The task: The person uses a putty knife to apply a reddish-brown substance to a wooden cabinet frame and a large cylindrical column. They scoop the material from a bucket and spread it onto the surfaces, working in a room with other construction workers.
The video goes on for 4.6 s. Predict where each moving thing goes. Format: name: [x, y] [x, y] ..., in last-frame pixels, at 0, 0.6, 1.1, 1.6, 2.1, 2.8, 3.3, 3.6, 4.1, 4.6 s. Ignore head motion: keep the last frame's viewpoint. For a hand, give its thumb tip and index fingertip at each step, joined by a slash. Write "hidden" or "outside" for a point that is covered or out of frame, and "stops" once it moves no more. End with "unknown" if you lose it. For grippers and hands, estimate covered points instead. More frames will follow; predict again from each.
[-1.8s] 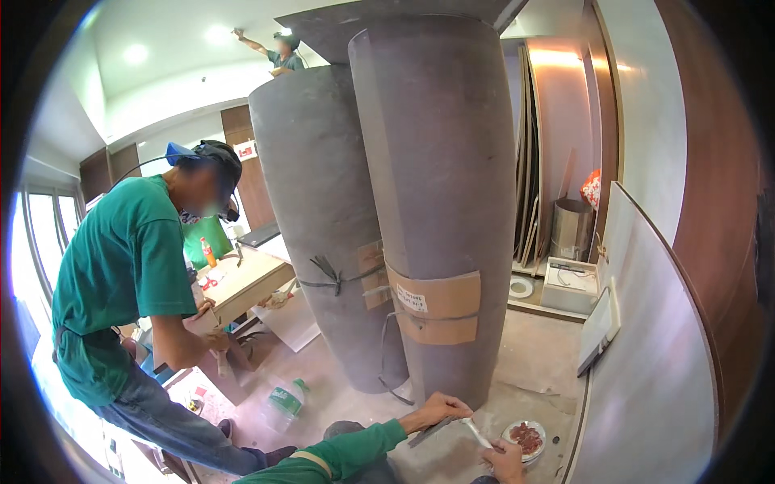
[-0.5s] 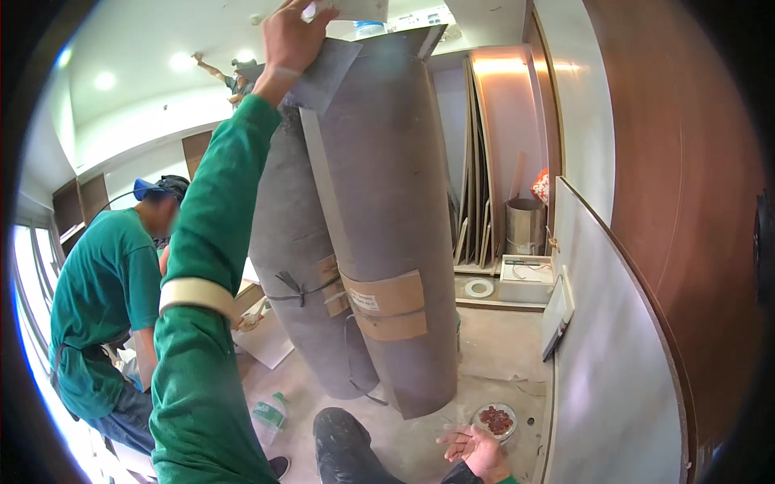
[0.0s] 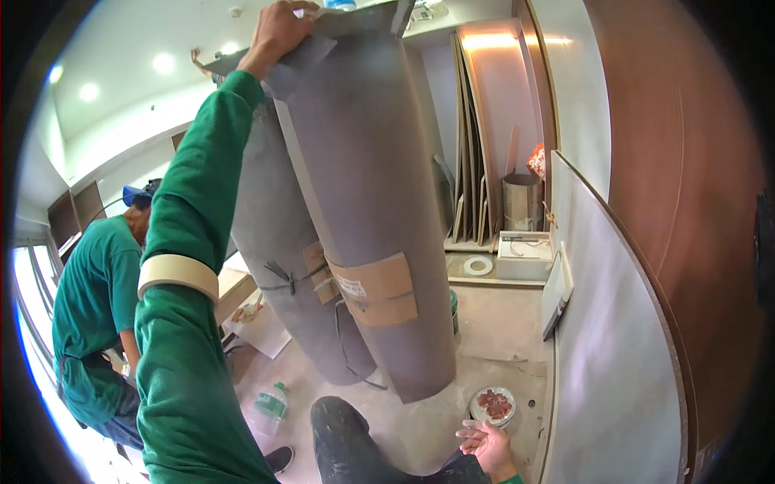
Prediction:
shiny metal scraper blade: [300, 67] [320, 125] [451, 402] [463, 388] [458, 392] [450, 387] [410, 371] [425, 383] [416, 378] [404, 363]
dark metal scraper blade: [298, 69] [315, 129] [447, 403] [426, 370] [424, 383] [430, 378] [475, 366] [458, 371] [439, 370] [443, 405]
left hand: [309, 15]/[309, 6] [318, 52]/[317, 40] [432, 370]/[437, 381] [417, 367]/[423, 368] [419, 379]/[421, 378] [434, 387]/[432, 387] [406, 364]/[410, 364] [423, 376]/[424, 372] [414, 371]/[410, 369] [400, 357]/[400, 356]
right hand: [489, 419]/[465, 423] [478, 433]/[462, 431] [440, 420]/[440, 423] [463, 400]/[460, 403] [458, 391]/[461, 388] [449, 384]/[450, 383] [482, 364]/[481, 363] [459, 372]/[459, 372] [435, 373]/[434, 380] [449, 394]/[448, 398]

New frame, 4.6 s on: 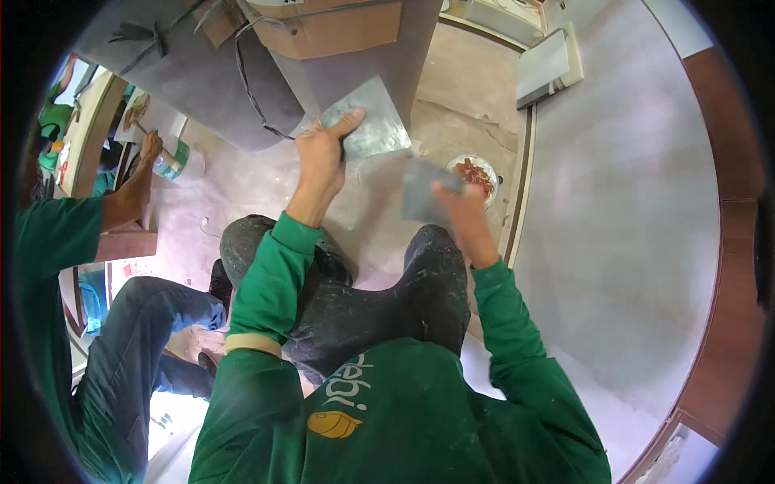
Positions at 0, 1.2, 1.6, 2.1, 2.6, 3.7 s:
shiny metal scraper blade: [367, 121] [406, 169] [380, 147] [373, 136] [360, 116] [379, 156]
dark metal scraper blade: [430, 192] [378, 125] [414, 134] [454, 155] [443, 152] [430, 154]
left hand: [360, 111]/[357, 107] [402, 160]/[399, 150] [379, 141]/[390, 144] [367, 117]/[373, 117] [352, 101]/[353, 92] [376, 148]/[374, 144]
right hand: [442, 176]/[435, 180] [399, 151]/[387, 153] [416, 135]/[394, 155] [446, 152]/[429, 156] [460, 145]/[448, 138] [438, 156]/[419, 150]

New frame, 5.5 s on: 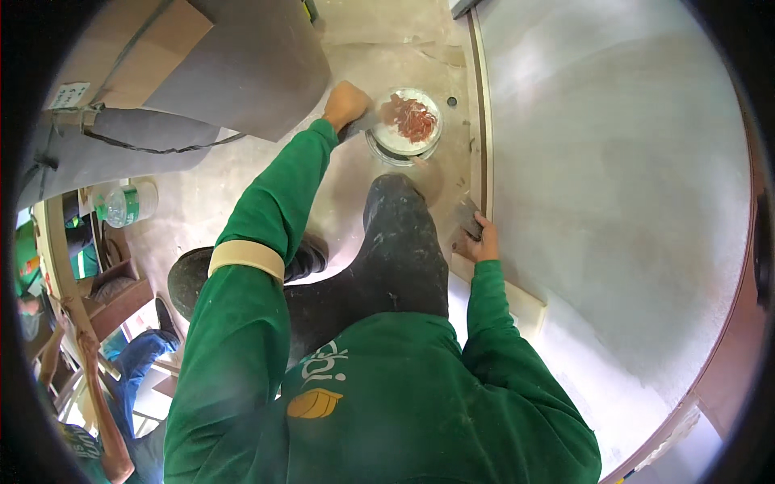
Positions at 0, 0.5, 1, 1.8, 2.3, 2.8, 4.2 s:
shiny metal scraper blade: [360, 125] [365, 132] [206, 186] [195, 216] [202, 216] [205, 195] [217, 193]
dark metal scraper blade: [469, 218] [484, 204] [403, 123] [403, 127] [412, 121] [426, 113] [432, 111]
round can lid with red paste: [407, 120] [404, 113] [249, 108] [198, 137] [195, 132] [193, 149] [175, 145]
left hand: [368, 102]/[361, 104] [374, 96]/[364, 94] [195, 115]/[193, 116] [167, 151]/[167, 148] [175, 147]/[173, 145] [185, 131]/[186, 137] [204, 134]/[209, 144]
right hand: [473, 214]/[469, 211] [496, 200]/[493, 200] [411, 120]/[417, 120] [404, 127]/[411, 124] [406, 141]/[408, 135] [440, 120]/[429, 109] [437, 124]/[439, 111]

